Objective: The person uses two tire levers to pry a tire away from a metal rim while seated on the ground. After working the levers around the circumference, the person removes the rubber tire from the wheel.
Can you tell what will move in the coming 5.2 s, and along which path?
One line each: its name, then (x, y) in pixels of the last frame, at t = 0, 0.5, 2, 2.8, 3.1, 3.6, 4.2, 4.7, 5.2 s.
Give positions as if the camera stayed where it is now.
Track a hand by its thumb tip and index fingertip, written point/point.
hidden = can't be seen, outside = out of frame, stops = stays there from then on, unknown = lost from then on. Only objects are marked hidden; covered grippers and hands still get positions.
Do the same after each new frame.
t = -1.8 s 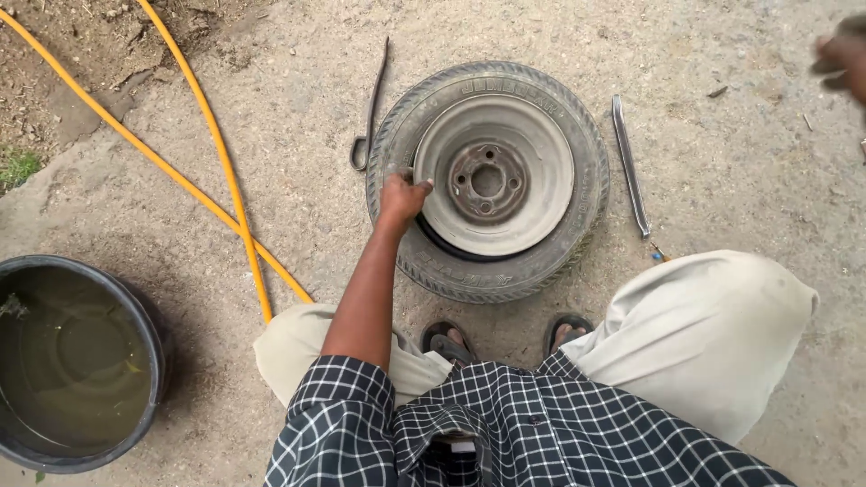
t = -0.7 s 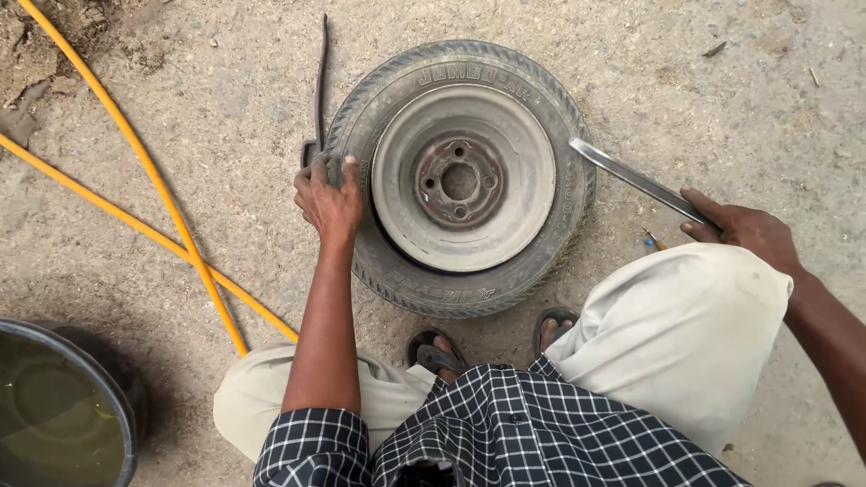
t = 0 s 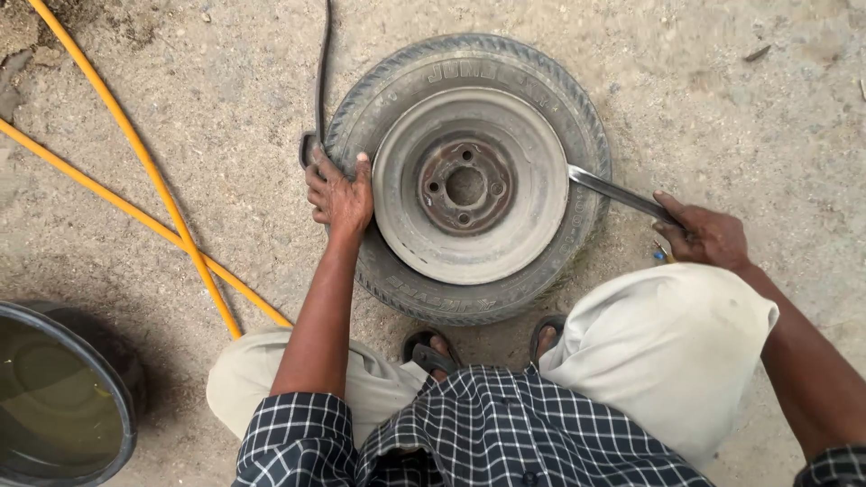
rubber tire on a metal rim: (467, 181) (469, 191) (450, 200) (458, 218) stops
flat silver tire lever: (631, 200) (625, 209) (653, 188) (620, 304) (631, 311) (659, 302) (647, 243) (637, 242) (623, 222)
left hand: (365, 159)/(312, 150) (372, 168)/(316, 161) (357, 176)/(301, 165) (524, 234)/(525, 180) (633, 299)/(637, 278) (645, 288)/(631, 276) (635, 238)/(623, 237) (629, 211)/(613, 214) (611, 205)/(605, 202)
right hand: (654, 228)/(656, 195) (643, 233)/(646, 208) (692, 219)/(720, 216) (659, 317)/(652, 276) (650, 332)/(649, 300) (669, 327)/(660, 299) (653, 281)/(640, 260) (656, 252)/(653, 234) (637, 228)/(626, 219)

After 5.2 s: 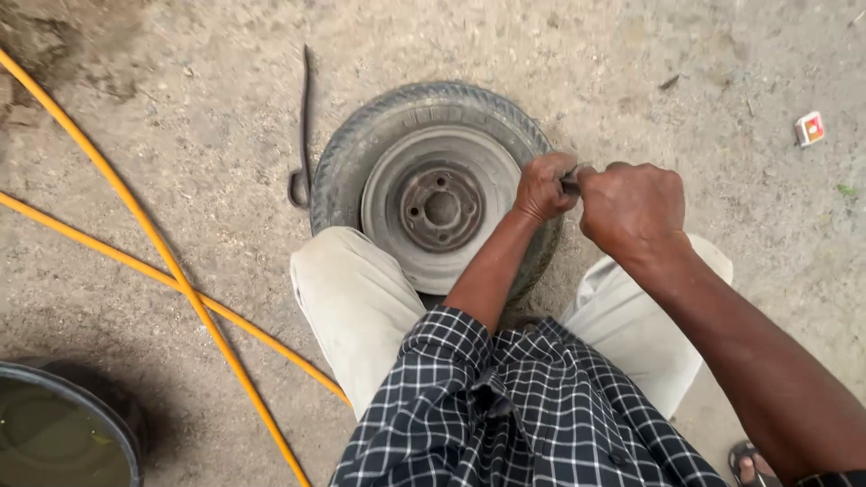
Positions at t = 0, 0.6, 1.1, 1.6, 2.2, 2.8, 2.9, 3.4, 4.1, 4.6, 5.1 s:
rubber tire on a metal rim: (438, 204) (438, 204) (438, 204) (438, 204) (410, 176) (385, 154) (361, 146) (309, 173) (361, 166) (427, 180) (431, 165)
flat silver tire lever: (571, 180) (559, 325) (537, 314) (559, 334) (515, 140) (487, 173) stops
left hand: (580, 175)/(574, 172) (621, 261)/(604, 250) (592, 248)/(580, 246) (514, 233)/(492, 195) (505, 245)/(470, 191) (477, 180)/(475, 158) (466, 167)/(457, 138) (284, 121)/(305, 98) (273, 191)/(311, 173) (296, 216)/(335, 204) (308, 205)/(337, 202)
right hand: (600, 193)/(590, 185) (610, 283)/(609, 265) (587, 269)/(584, 257) (646, 221)/(649, 200) (570, 150)/(589, 143) (546, 135)/(518, 140) (533, 118)/(517, 124) (382, 183)/(399, 83) (455, 275)/(435, 186) (509, 147)/(560, 88) (502, 149)/(560, 83)

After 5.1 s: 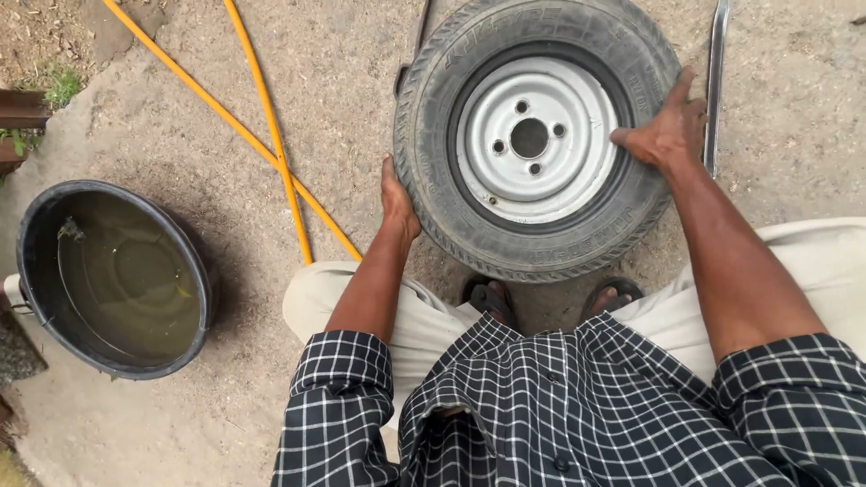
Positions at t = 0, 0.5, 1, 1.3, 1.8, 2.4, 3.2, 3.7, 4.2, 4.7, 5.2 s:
rubber tire on a metal rim: (534, 135) (565, 134) (564, 124) (563, 129) (554, 150) (554, 150) (554, 150) (554, 150) (584, 168) (584, 195) (579, 213)
left hand: (388, 156)/(414, 161) (437, 133)/(403, 147) (494, 159)/(423, 102) (491, 166)/(421, 103) (381, 119)/(332, 92) (339, 314)/(290, 334) (348, 338)/(288, 369) (330, 343)/(267, 374) (345, 169)/(349, 166) (427, 121)/(436, 142) (409, 176)/(428, 194)
right hand: (612, 136)/(703, 69) (635, 127)/(724, 51) (639, 126)/(732, 47) (636, 133)/(721, 54) (515, 216)/(536, 161) (500, 262)/(510, 199) (514, 165)/(530, 109) unknown

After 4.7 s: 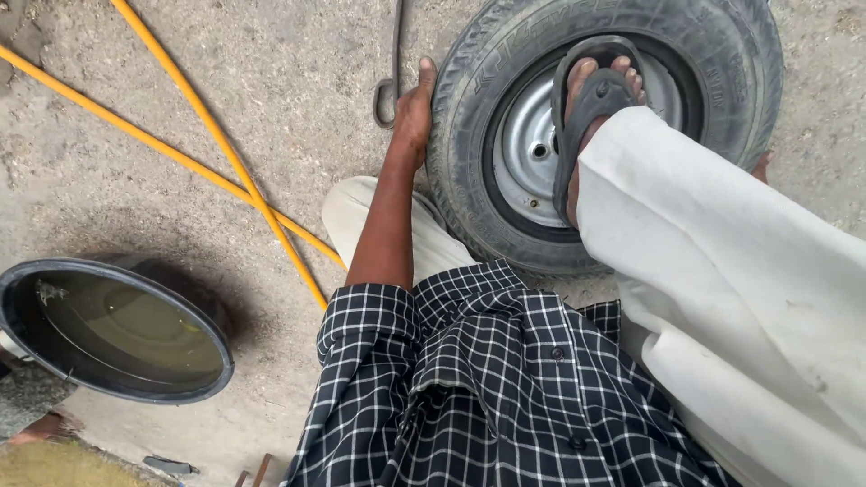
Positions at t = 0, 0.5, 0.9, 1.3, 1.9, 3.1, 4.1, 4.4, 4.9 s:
rubber tire on a metal rim: (598, 124) (593, 144) (600, 139) (598, 144) (596, 133) (590, 145) (591, 134) (592, 132) (587, 142)
left hand: (425, 59)/(432, 81) (411, 126)/(430, 142) (422, 99)/(437, 115) (414, 119)/(428, 133) (412, 110)/(434, 133) (410, 130)/(431, 139) (429, 80)/(430, 103) (419, 156)/(442, 155) (442, 36)/(447, 74)
right hand: (766, 141)/(730, 139) (782, 131)/(739, 124) (781, 148)/(745, 140) (787, 132)/(745, 128) (791, 99)/(739, 98) (770, 125)/(730, 119) (766, 127)/(732, 127) (782, 35)/(749, 61) (765, 130)/(734, 133)

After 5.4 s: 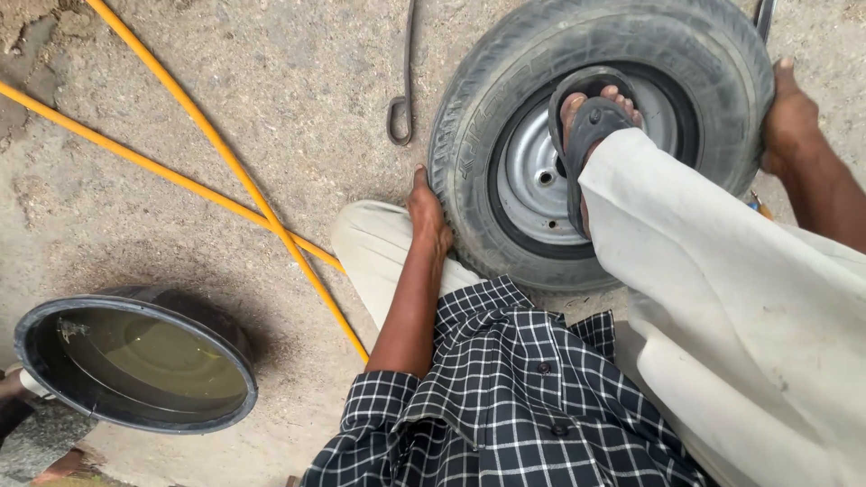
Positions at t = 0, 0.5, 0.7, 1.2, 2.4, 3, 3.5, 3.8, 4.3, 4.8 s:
rubber tire on a metal rim: (597, 146) (601, 146) (599, 139) (577, 174) (574, 141) (564, 166) (578, 161) (585, 161) (581, 159) (580, 138)
left hand: (417, 162)/(444, 168) (416, 140)/(436, 151) (412, 143)/(427, 160) (461, 135)/(415, 116) (480, 131)/(413, 79) (564, 150)/(555, 141) (572, 110)/(572, 115) (570, 89)/(578, 93) (570, 73)/(578, 74) (559, 52)/(558, 61)
right hand: (791, 69)/(754, 85) (806, 110)/(772, 123) (804, 107)/(767, 130) (667, 73)/(687, 40) (561, 317)/(551, 287) (648, 79)/(669, 59) outside/(650, 22) outside/(673, 21) outside/(662, 13) (594, 153)/(603, 112)

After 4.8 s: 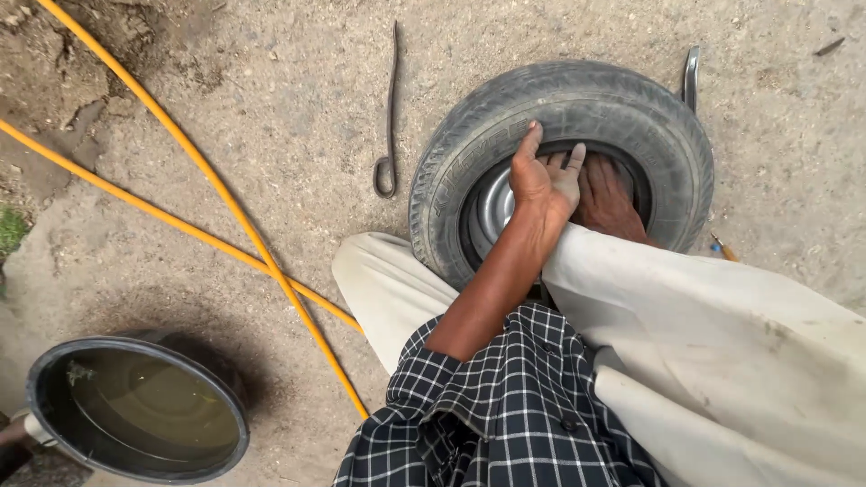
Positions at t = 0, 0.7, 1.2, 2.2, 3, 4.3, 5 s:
rubber tire on a metal rim: (560, 196) (555, 206) (554, 214) (565, 246) (555, 243) (559, 243) (551, 238)
left hand: (538, 126)/(539, 132) (533, 139)/(537, 141) (531, 149)/(540, 145) (506, 165)/(522, 168) (510, 175)/(519, 177) (511, 178)/(521, 174) (504, 174)/(516, 168)
right hand: (574, 210)/(580, 175) (547, 191)/(551, 158) (544, 185)/(548, 159) (553, 187)/(549, 180) (544, 202)/(533, 201) (557, 213)/(538, 202) (535, 187)/(525, 172)

